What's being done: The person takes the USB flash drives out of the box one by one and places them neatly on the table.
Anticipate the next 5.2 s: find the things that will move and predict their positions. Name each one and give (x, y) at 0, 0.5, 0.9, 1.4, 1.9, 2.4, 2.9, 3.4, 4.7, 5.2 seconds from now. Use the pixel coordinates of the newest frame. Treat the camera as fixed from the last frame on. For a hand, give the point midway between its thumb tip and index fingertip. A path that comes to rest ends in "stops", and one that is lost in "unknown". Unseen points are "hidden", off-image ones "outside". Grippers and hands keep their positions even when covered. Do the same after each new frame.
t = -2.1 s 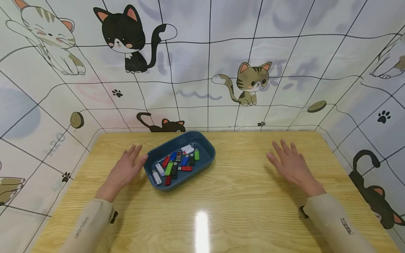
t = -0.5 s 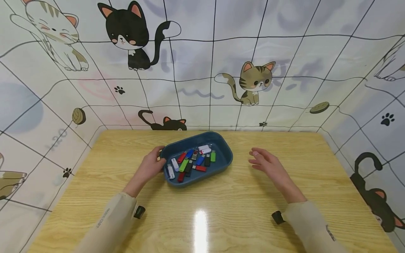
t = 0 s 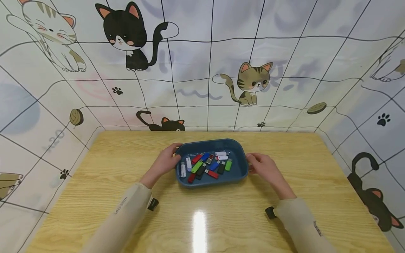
blue plastic box: (211, 162) (221, 161) stops
black USB flash drive: (201, 175) (201, 175) (201, 175) (201, 175) hidden hidden hidden hidden (168, 158) (161, 166)
left hand: (184, 150) (193, 145) (191, 144) (205, 149) (216, 163) (215, 162) (215, 161) (213, 164) (170, 162) (164, 168)

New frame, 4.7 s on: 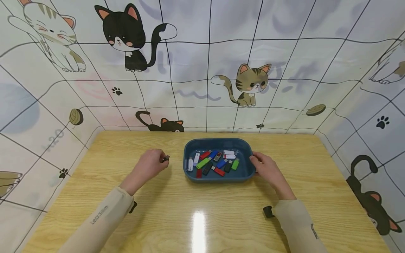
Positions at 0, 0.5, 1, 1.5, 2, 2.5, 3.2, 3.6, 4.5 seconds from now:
black USB flash drive: (165, 159) (158, 166) (157, 169) stops
left hand: (168, 162) (162, 168) (159, 169) (160, 171) (160, 166) (179, 147) (223, 151) (228, 157) (227, 158)

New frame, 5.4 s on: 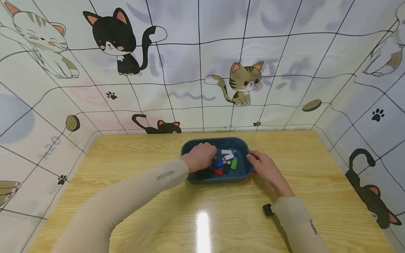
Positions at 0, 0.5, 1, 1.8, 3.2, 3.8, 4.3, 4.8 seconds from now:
gray and dark red USB flash drive: hidden (205, 156) (188, 155) (150, 160) (147, 173) stops
left hand: (215, 159) (208, 159) (192, 158) (156, 162) (150, 169) (171, 155) (205, 159) (221, 169)

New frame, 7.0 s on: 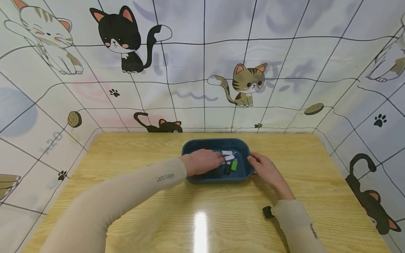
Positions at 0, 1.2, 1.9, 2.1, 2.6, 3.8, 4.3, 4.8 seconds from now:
red USB flash drive: hidden (202, 154) (167, 151) (152, 154) (138, 162) (136, 170) stops
left hand: (220, 164) (204, 159) (173, 153) (157, 155) (143, 163) (138, 164) (140, 169) (138, 174)

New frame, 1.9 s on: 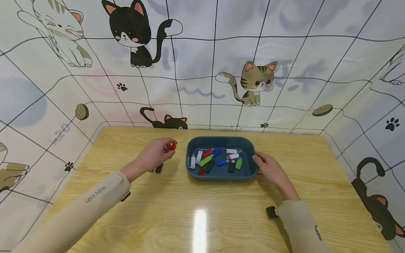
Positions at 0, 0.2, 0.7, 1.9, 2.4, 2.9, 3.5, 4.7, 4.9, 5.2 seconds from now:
red USB flash drive: (173, 147) (158, 149) (143, 156) (141, 165) (140, 169) (142, 167) (140, 163) (144, 166) stops
left hand: (178, 149) (163, 151) (148, 158) (143, 158) (145, 163) (143, 168) (144, 167) stops

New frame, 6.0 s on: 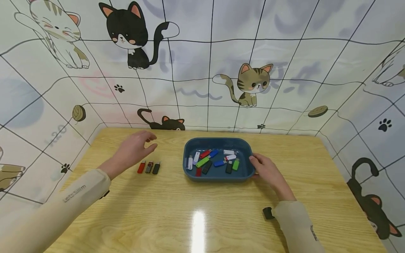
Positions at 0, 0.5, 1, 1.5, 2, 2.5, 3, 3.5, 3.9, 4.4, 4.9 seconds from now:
blue USB flash drive: (219, 163) (219, 163) (219, 163) hidden hidden hidden hidden hidden hidden hidden (210, 153)
left hand: (158, 143) (196, 146) (222, 156) (230, 163) (230, 161) (232, 164) (231, 164) (230, 161) (225, 158) (220, 156) (215, 155)

